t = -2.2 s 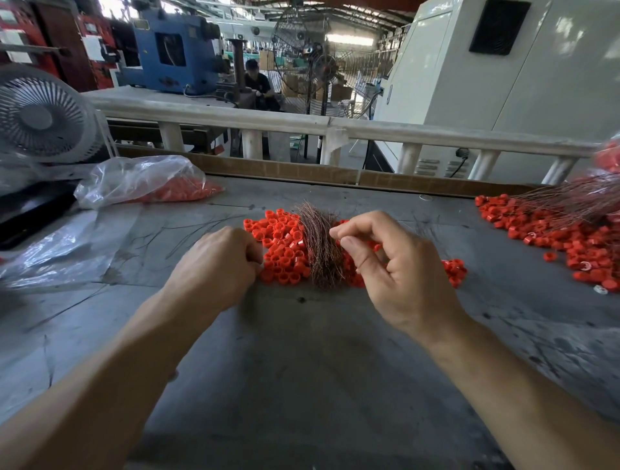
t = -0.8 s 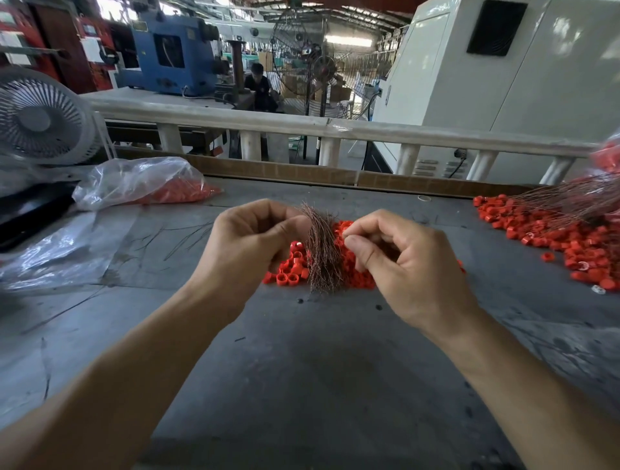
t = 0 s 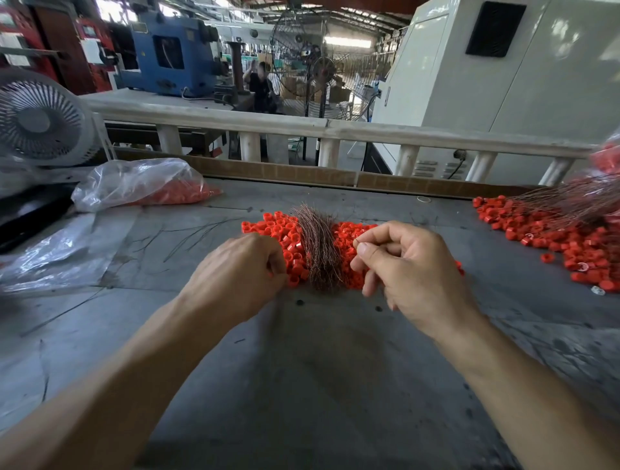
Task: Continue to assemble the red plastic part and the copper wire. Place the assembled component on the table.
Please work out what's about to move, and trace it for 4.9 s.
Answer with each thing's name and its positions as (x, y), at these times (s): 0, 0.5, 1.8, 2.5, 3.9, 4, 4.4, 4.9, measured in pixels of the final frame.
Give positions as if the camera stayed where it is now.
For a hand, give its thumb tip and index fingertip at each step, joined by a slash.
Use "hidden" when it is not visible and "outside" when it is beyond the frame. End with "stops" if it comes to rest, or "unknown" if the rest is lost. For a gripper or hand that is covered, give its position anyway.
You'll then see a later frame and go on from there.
red plastic cap: hidden (317, 241) (337, 245) (329, 234) (327, 243) (327, 242) (333, 246) (337, 250)
red plastic insert: hidden hidden hidden hidden hidden (371, 265) (348, 239) (340, 246)
left hand: (284, 272)/(279, 273) (318, 256)/(322, 235) (327, 252)/(339, 235) (319, 241)/(333, 231) (320, 243)/(328, 239) (320, 243)/(329, 239) (325, 246)/(334, 245) (330, 252)/(341, 250)
right hand: (363, 246)/(358, 251) (353, 242)/(348, 245) (347, 250)/(345, 257) (361, 245)/(342, 244) (366, 279)/(374, 278) (367, 272)/(366, 267) (349, 242)/(352, 239) (341, 254)/(340, 244)

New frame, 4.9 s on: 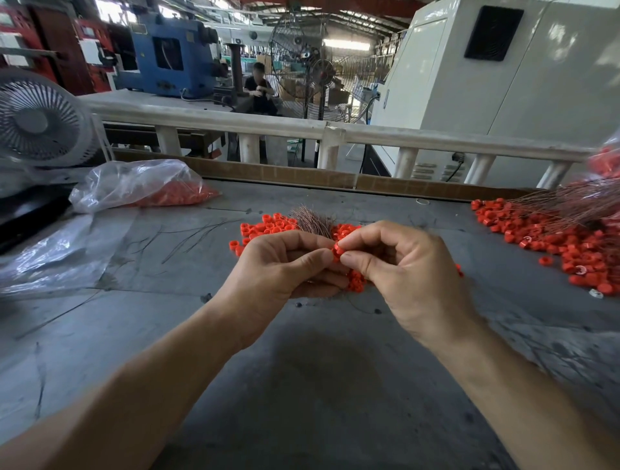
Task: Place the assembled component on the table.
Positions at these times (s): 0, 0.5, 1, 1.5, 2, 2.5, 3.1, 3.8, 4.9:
red plastic cap: (336, 252) (336, 249) (334, 249) (339, 249) (343, 251) (341, 244) (335, 259) (392, 232) hidden
copper wire: hidden hidden hidden hidden hidden (337, 205) (316, 246) (376, 211) hidden
left hand: (330, 255)/(340, 253) (329, 256)/(336, 248) (329, 255)/(336, 249) (326, 251)/(338, 252) (333, 252)/(344, 255) (321, 241)/(331, 246) (287, 223)/(303, 237) (275, 219)/(289, 242) (278, 253)/(278, 257)
right hand: (340, 256)/(339, 246) (343, 255)/(342, 254) (338, 256)/(334, 250) (339, 257)/(344, 251) (350, 251)/(352, 255) (334, 248)/(340, 235) (335, 265)/(324, 253) (384, 235)/(383, 226) (340, 284)/(340, 267)

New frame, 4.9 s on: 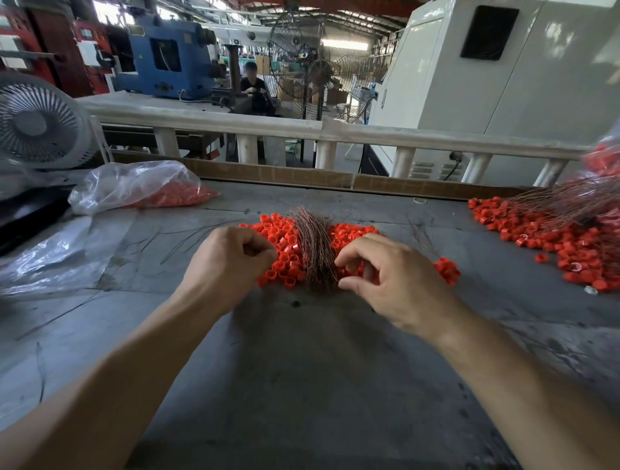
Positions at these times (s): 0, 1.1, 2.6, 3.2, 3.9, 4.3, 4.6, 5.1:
red plastic cap: hidden (304, 235) (327, 245) (326, 243) (325, 240) (322, 236) stops
copper wire: hidden (363, 231) (336, 244) (336, 246) (334, 244) (335, 251) (334, 255) hidden
left hand: (276, 252)/(276, 256) (303, 246)/(309, 231) (314, 254)/(330, 241) (314, 251)/(330, 238) (315, 249)/(331, 238) (314, 246)/(328, 234) (317, 247)/(328, 238) (314, 246)/(321, 236)
right hand: (337, 282)/(337, 266) (369, 234)/(356, 227) (339, 247)/(337, 254) (339, 249)/(337, 257) (336, 246)/(336, 252) (346, 250)/(332, 251) (336, 263)/(326, 254) (386, 267)/(395, 272)

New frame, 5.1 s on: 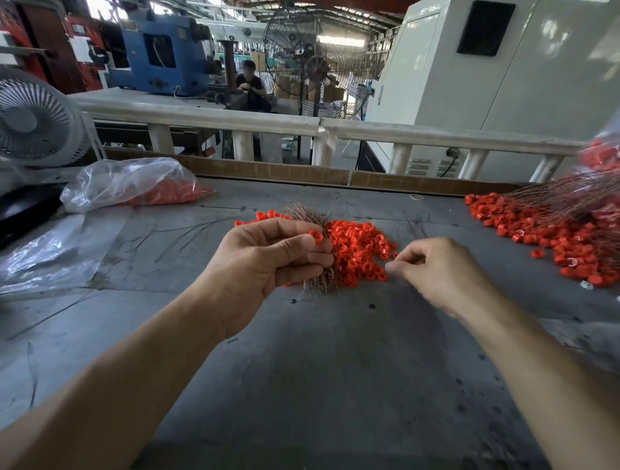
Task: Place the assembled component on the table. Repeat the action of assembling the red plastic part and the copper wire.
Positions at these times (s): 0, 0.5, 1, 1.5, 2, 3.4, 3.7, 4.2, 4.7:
red plastic cap: (316, 236) (320, 241) (323, 244) (326, 246) (330, 247) (341, 243) (333, 242) (334, 244) (327, 254)
copper wire: hidden hidden hidden hidden hidden hidden hidden (294, 208) (310, 234)
red plastic insert: hidden (375, 271) (359, 258) (339, 242) (333, 246) hidden hidden hidden hidden
left hand: (310, 243)/(317, 233) (316, 246)/(324, 238) (319, 250)/(328, 240) (320, 251)/(330, 245) (327, 257)/(330, 246) (321, 247)/(336, 251) (323, 247)/(330, 251) (312, 239)/(322, 243) (300, 238)/(303, 237)
right hand: (383, 264)/(393, 269) (369, 279)/(382, 273) (379, 265)/(385, 260) (339, 250)/(339, 238) (335, 252)/(335, 247) (347, 241)/(349, 243) (334, 244)/(329, 237) (330, 251)/(327, 231) (326, 257)/(322, 253)

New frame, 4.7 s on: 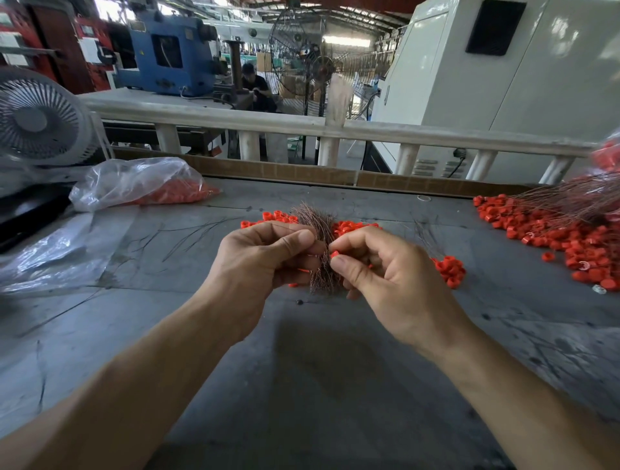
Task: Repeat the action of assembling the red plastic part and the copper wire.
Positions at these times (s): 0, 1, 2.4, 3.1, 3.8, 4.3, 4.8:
red plastic cap: (335, 255) (425, 235) hidden hidden hidden hidden hidden
copper wire: (318, 235) (403, 208) hidden hidden hidden hidden hidden
copper wire: hidden hidden hidden hidden (385, 216) (406, 286) (334, 239)
left hand: (308, 239)/(310, 238) (268, 225)/(276, 228) (272, 257)/(276, 249) (273, 267)/(279, 261) (274, 257)/(276, 249) (307, 247)/(310, 226) (319, 250)/(327, 229)
right hand: (333, 259)/(330, 254) (415, 237)/(420, 235) (366, 271)/(364, 256) (342, 265)/(338, 248) (385, 203)/(383, 201) (395, 210)/(377, 194) (347, 243)/(333, 237)

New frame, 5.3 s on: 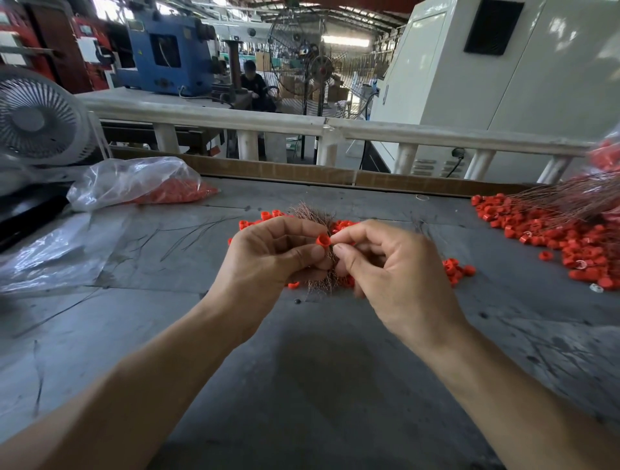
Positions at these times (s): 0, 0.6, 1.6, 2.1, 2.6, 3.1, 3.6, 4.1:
red plastic insert: hidden hidden hidden hidden (362, 246) (345, 249) (347, 238) (338, 240)
left hand: (318, 253)/(321, 236) (315, 248)/(321, 236) (318, 245)/(325, 236) (318, 249)/(322, 242) (320, 249)/(326, 243) (321, 250)/(329, 244) (325, 248)/(329, 241) (330, 251)/(334, 241)
right hand: (337, 248)/(332, 247) (340, 250)/(335, 254) (363, 239)/(355, 237) (375, 271)/(388, 278) (367, 236)/(364, 250) (351, 243)/(344, 247) (354, 237)/(347, 235) (344, 248)/(339, 237)

